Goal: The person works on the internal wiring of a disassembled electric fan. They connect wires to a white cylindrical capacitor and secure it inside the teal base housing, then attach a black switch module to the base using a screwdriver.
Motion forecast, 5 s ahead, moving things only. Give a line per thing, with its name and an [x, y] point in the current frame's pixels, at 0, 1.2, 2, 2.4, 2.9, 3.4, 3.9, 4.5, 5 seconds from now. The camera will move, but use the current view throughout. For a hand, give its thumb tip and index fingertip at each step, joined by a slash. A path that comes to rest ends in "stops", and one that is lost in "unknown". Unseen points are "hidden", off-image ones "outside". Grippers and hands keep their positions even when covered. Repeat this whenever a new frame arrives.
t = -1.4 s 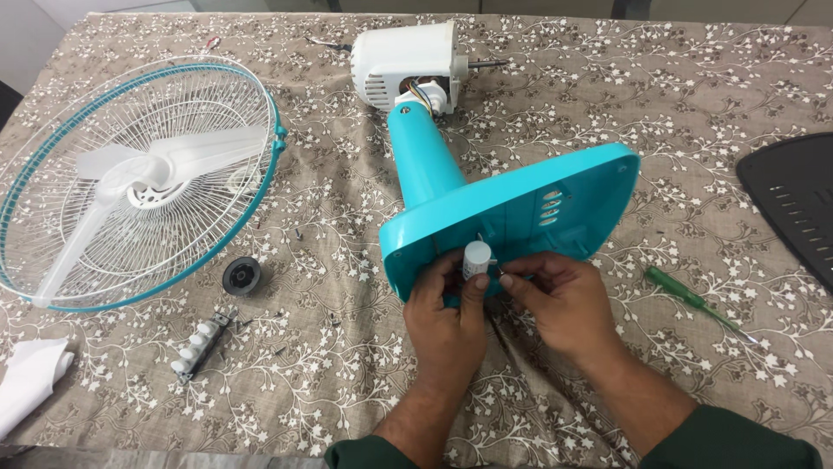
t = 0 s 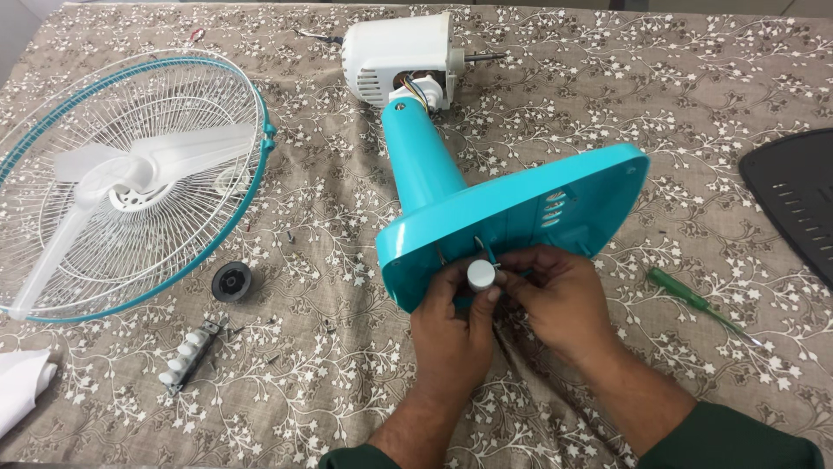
green screwdriver: [691, 298] [691, 298] [637, 313] [567, 322] [568, 316] [561, 317] [554, 314] [538, 316] [530, 330]
right hand: [501, 277]/[498, 265] [532, 293]/[533, 271] [616, 315]/[622, 307] [563, 326]/[572, 310] [567, 322]/[576, 308] [559, 325]/[568, 314] [550, 322]/[563, 317] [539, 317]/[532, 304] [541, 317]/[524, 333]

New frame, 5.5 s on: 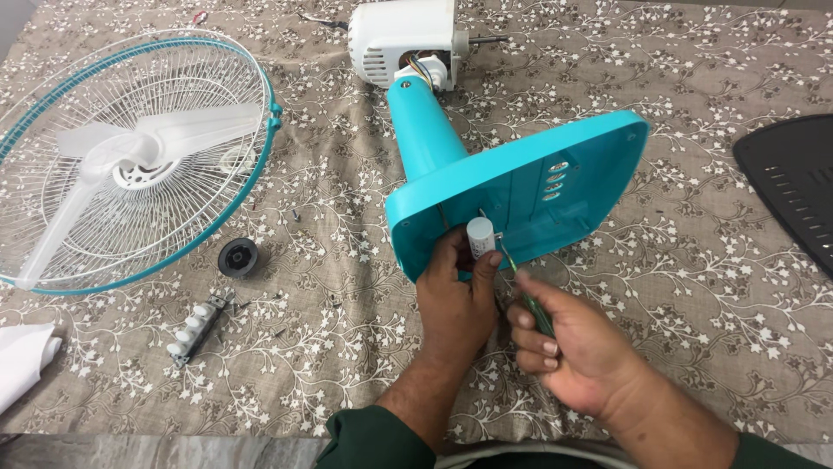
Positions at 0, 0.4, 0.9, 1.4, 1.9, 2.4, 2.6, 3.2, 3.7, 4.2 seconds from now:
white cylindrical capacitor: [482, 237] [483, 237] [484, 235] [484, 235] [485, 236] [477, 241] [478, 253] stops
green screwdriver: [530, 297] [525, 293] [526, 288] [524, 291] [524, 292] [532, 286] [531, 289] [529, 287] [533, 269] [532, 281]
left hand: [500, 251]/[474, 230] [499, 251]/[474, 230] [501, 250]/[475, 229] [501, 251]/[475, 227] [500, 253]/[476, 227] [489, 251]/[460, 218] [490, 252]/[452, 221] [492, 262]/[467, 236] [422, 252]/[396, 159] [405, 258]/[411, 177]
right hand: [531, 280]/[522, 290] [530, 272]/[513, 294] [532, 269]/[517, 289] [517, 274]/[515, 286] [527, 268]/[507, 281] [530, 265]/[523, 267] [527, 272]/[522, 277] [530, 271]/[514, 272] [526, 270]/[534, 257] [531, 262]/[528, 266]

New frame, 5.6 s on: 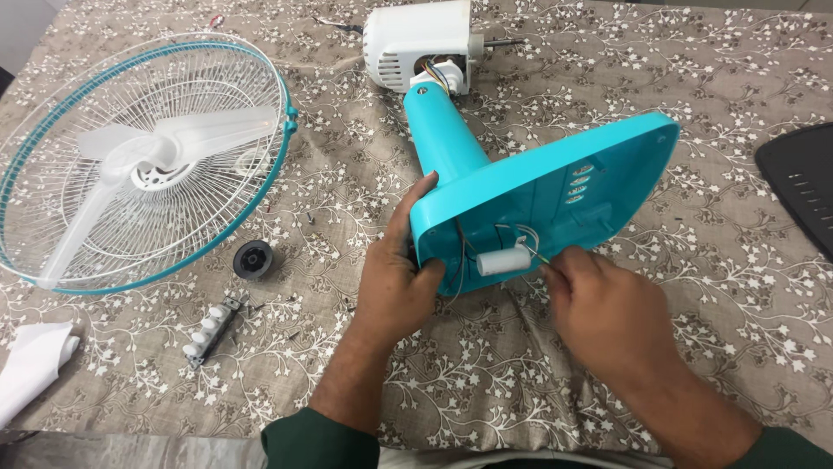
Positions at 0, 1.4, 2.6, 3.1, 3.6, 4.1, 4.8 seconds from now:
green screwdriver: [553, 268] [566, 280] [560, 282] [539, 288] [553, 285] [689, 268] [690, 281]
bunch of thin colored wires: [461, 261] [461, 261] [461, 261] [461, 261] [461, 261] [466, 271] [476, 250]
left hand: [431, 264]/[429, 176] [433, 267]/[425, 181] [427, 273]/[432, 191] [428, 268]/[431, 187] [435, 289]/[393, 203] [465, 320]/[449, 294] [482, 263]/[489, 265]
right hand: [549, 276]/[563, 274] [550, 278]/[553, 257] [543, 282]/[540, 272] [544, 275]/[522, 279] [562, 286]/[546, 291] [684, 279]/[703, 267] [672, 284]/[690, 274]

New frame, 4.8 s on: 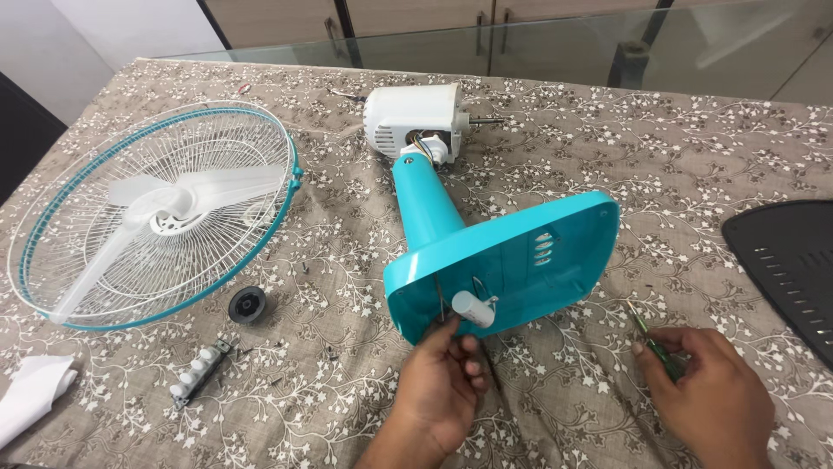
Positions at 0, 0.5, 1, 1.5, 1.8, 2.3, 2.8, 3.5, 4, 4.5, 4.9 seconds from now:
bunch of thin colored wires: [441, 307] [423, 311] [428, 330] [427, 335] [429, 331] [422, 324] [420, 329] [433, 335] [426, 329] [461, 331] [499, 278]
left hand: [454, 320]/[460, 321] [413, 332]/[430, 324] [416, 345]/[442, 324] [410, 372]/[432, 346] [404, 373]/[429, 351] [406, 371]/[431, 352] [413, 372]/[430, 360] [431, 411]/[439, 418] [421, 388]/[438, 392] [466, 386]/[481, 386] [464, 383]/[472, 379]
right hand: [641, 351]/[659, 342] [639, 351]/[659, 344] [635, 354]/[657, 344] [473, 403]/[481, 337] [442, 358]/[447, 310] [428, 348]/[446, 317] [422, 360]/[436, 344] [449, 376]/[455, 373] [475, 335]/[456, 344] [478, 294]/[463, 317] [516, 298]/[514, 316]

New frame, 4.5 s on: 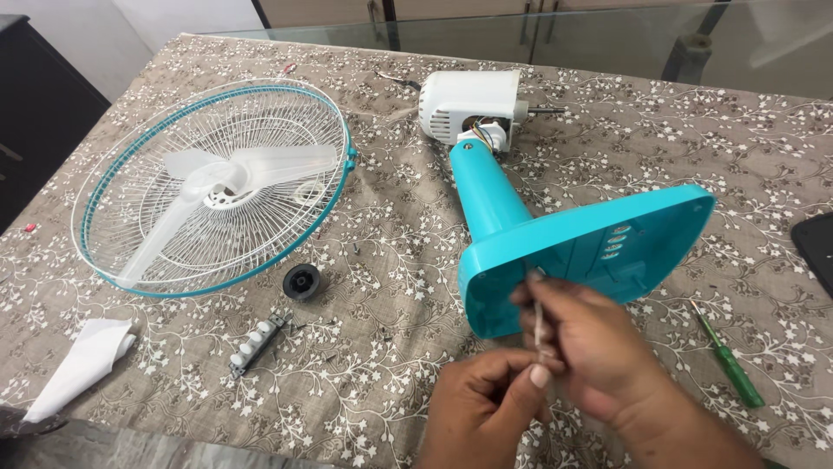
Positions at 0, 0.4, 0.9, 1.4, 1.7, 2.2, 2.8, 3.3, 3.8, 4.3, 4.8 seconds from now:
teal fan stand with white motor: [547, 234] [547, 234] [547, 234] [547, 234] [561, 225] [536, 231] [541, 224] stops
black switch module with white buttons: [256, 345] [256, 345] [256, 345] [256, 345] [256, 345] [256, 345] [246, 337] [237, 329] [488, 383] [630, 403] [631, 392]
bunch of thin colored wires: [538, 317] [569, 266] [600, 259] [611, 254] [608, 258] [579, 272] [598, 282] stops
left hand: [540, 372]/[555, 374] [529, 369]/[535, 366] [520, 364]/[520, 348] [547, 375]/[540, 347] [502, 343]/[459, 300] [453, 318]/[439, 273] [319, 341]/[294, 315] [244, 337]/[223, 311] [488, 400]/[476, 356] [602, 375]/[619, 379] [607, 377]/[607, 365]
right hand: [544, 282]/[526, 304] [583, 288]/[576, 306] [624, 270]/[617, 279] [638, 265]/[665, 262] [632, 265]/[649, 256] [606, 286]/[619, 275] [619, 335]/[651, 314] [613, 368]/[618, 356] [623, 356]/[623, 348] [676, 387]/[650, 376] [678, 399]/[658, 394]

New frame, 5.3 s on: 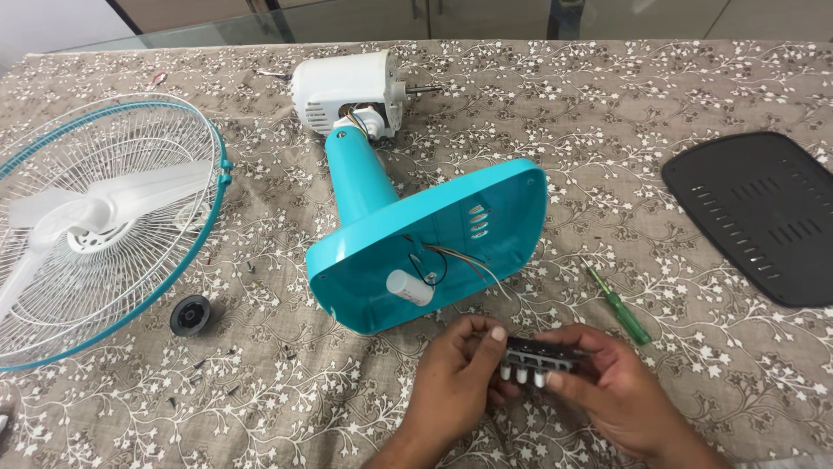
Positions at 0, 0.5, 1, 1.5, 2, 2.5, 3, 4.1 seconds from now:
green screwdriver: [618, 306] [618, 306] [618, 306] [618, 306] [618, 306] [618, 306] [618, 306] [654, 315]
black switch module with white buttons: [538, 361] [541, 356] [550, 326] [532, 337] [540, 329] [511, 290] [537, 327] [520, 356]
left hand: [500, 332]/[507, 335] [505, 354]/[504, 367] [518, 358]/[510, 360] [526, 350]/[521, 333] [523, 341]/[484, 287] [519, 326]/[502, 323] [532, 362]/[515, 340] [558, 389]/[487, 310]
right hand: [554, 379]/[545, 344] [573, 354]/[550, 318] [552, 350]/[545, 316] [558, 338]/[535, 313] [576, 318]/[554, 312] [537, 308]/[538, 271] [549, 338]/[541, 312] [641, 324]/[645, 307]

